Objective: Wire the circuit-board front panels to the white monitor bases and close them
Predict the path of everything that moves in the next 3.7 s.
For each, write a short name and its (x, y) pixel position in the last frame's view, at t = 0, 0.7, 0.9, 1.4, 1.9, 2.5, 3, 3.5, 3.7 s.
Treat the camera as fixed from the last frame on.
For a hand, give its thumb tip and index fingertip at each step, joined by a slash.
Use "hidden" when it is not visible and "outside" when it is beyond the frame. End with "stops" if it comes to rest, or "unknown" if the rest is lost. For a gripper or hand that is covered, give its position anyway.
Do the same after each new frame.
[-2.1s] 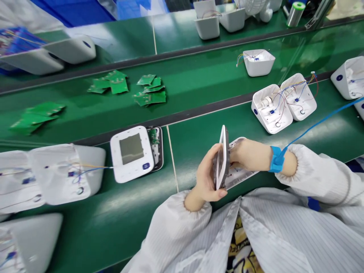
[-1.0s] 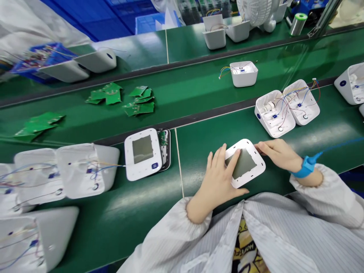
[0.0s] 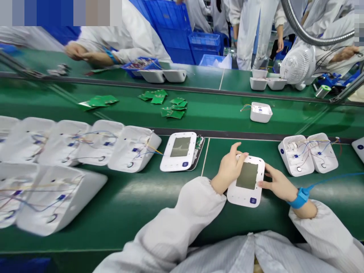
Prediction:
white front panel with screen and circuit board: (247, 180) (260, 171) (258, 179) (257, 181) (261, 182) (251, 173) (257, 108) stops
white monitor base with wires: (247, 188) (255, 187) (257, 192) (255, 193) (263, 191) (254, 163) (260, 116) (255, 117) (255, 117)
white monitor base with wires: (261, 112) (261, 112) (261, 112) (261, 112) (261, 112) (261, 112) (261, 112) (213, 108) (234, 131)
left hand: (245, 153)/(240, 143) (264, 187)/(254, 153) (256, 205)/(254, 165) (260, 206)/(255, 165) (259, 198)/(258, 167) (247, 176)/(238, 163) (240, 167)/(239, 153) (236, 165)/(239, 158) (219, 155)/(221, 153)
right hand: (256, 182)/(254, 160) (265, 166)/(272, 172) (257, 185)/(258, 168) (246, 200)/(239, 171) (245, 185)/(238, 156) (256, 177)/(259, 152) (230, 108)/(233, 104) (219, 112)/(219, 117) (247, 131)/(251, 139)

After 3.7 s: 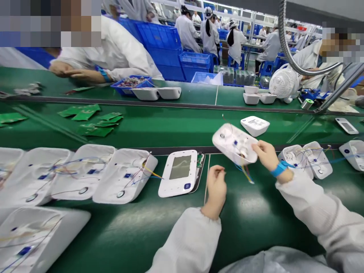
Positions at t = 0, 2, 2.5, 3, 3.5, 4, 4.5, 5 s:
white monitor base with wires: (235, 144) (268, 198) stops
white front panel with screen and circuit board: (179, 173) (192, 192) (225, 200) (220, 188) (231, 191) (237, 190) (241, 191) (244, 191)
left hand: (223, 171)/(225, 168) (168, 192)/(204, 166) (202, 199)/(232, 212) (236, 210)/(238, 181) (226, 200)/(244, 187) (235, 215)/(247, 192) (239, 220)/(248, 194) (246, 215)/(253, 194)
right hand: (250, 145)/(254, 152) (251, 189)/(251, 191) (247, 196)/(252, 202) (248, 196)/(251, 202) (256, 190)/(254, 192) (244, 202)/(244, 206) stops

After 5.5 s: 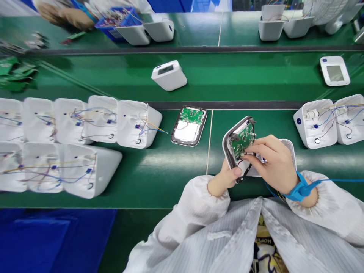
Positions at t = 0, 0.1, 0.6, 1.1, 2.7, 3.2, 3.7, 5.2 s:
right hand: (244, 152)/(244, 155) (245, 152)/(245, 155) (247, 153)/(243, 158) (242, 157)/(242, 161) (242, 157)/(237, 150) (237, 157)/(235, 159) (282, 201)/(279, 184) (257, 145)/(258, 150)

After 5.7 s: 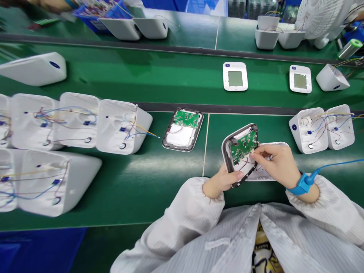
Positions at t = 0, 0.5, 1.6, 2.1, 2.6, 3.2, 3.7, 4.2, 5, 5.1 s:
white front panel with screen and circuit board: (241, 153) hidden (241, 155) (243, 156) (242, 157) (248, 163) (248, 164) (237, 154) (242, 153) (245, 153)
white front panel with screen and circuit board: (235, 77) (235, 77) (200, 70) (180, 128) (182, 134) stops
white front panel with screen and circuit board: (300, 79) (300, 79) (300, 79) (300, 79) (229, 91) (156, 103) (163, 129) (175, 127) stops
white monitor base with wires: (332, 78) (332, 78) (332, 78) (332, 78) (332, 78) (332, 78) (332, 78) (276, 62) outside outside
right hand: (252, 154)/(253, 160) (251, 151)/(256, 144) (207, 75)/(213, 71) (168, 114)/(163, 110) unknown

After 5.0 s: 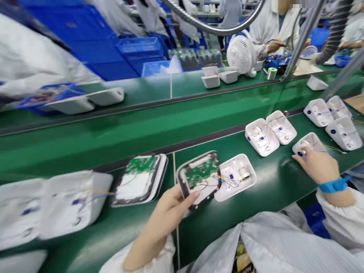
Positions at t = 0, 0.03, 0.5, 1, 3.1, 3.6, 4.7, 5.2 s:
white monitor base with wires: (235, 177) (235, 177) (235, 177) (235, 177) (235, 177) (235, 177) (240, 187) (231, 177)
white front panel with screen and circuit board: (200, 179) (202, 178) (209, 174) (214, 176) (215, 170) (217, 170) (237, 179) (229, 169)
left hand: (201, 193)/(201, 188) (200, 196)/(202, 191) (182, 175)/(187, 159) (227, 200)/(211, 161) (215, 198)/(217, 160) (217, 201)/(217, 159) (236, 206)/(235, 170) (238, 183)/(217, 162)
right hand: (295, 154)/(300, 150) (293, 152)/(299, 149) (216, 153)/(220, 160) (222, 167)/(225, 158) (220, 187)/(224, 177) (227, 180)/(230, 183) (245, 151)/(244, 159) (235, 182)/(239, 158)

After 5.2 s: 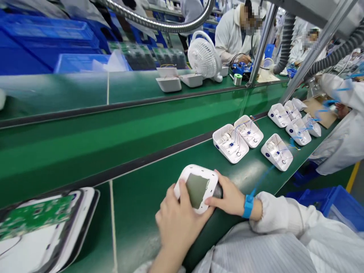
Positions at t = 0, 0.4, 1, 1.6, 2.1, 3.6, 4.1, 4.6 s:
white monitor base with wires: (200, 196) (186, 210) (195, 202) (198, 206) (196, 217) (170, 189) (149, 154) (136, 131)
white front panel with screen and circuit board: (197, 188) (185, 203) (193, 195) (194, 198) (186, 213) (161, 212) (141, 153) (130, 121)
left hand: (208, 202)/(180, 182) (173, 170)/(156, 157) (173, 170)/(165, 165) (203, 211)/(191, 180) (212, 228)/(202, 183) (182, 195)/(145, 194) (173, 190)/(164, 172) (178, 190)/(179, 179)
right hand: (204, 203)/(209, 171) (196, 202)/(192, 174) (184, 169)/(191, 169) (192, 195)/(193, 177) (191, 234)/(167, 205) (188, 195)/(185, 175) unknown

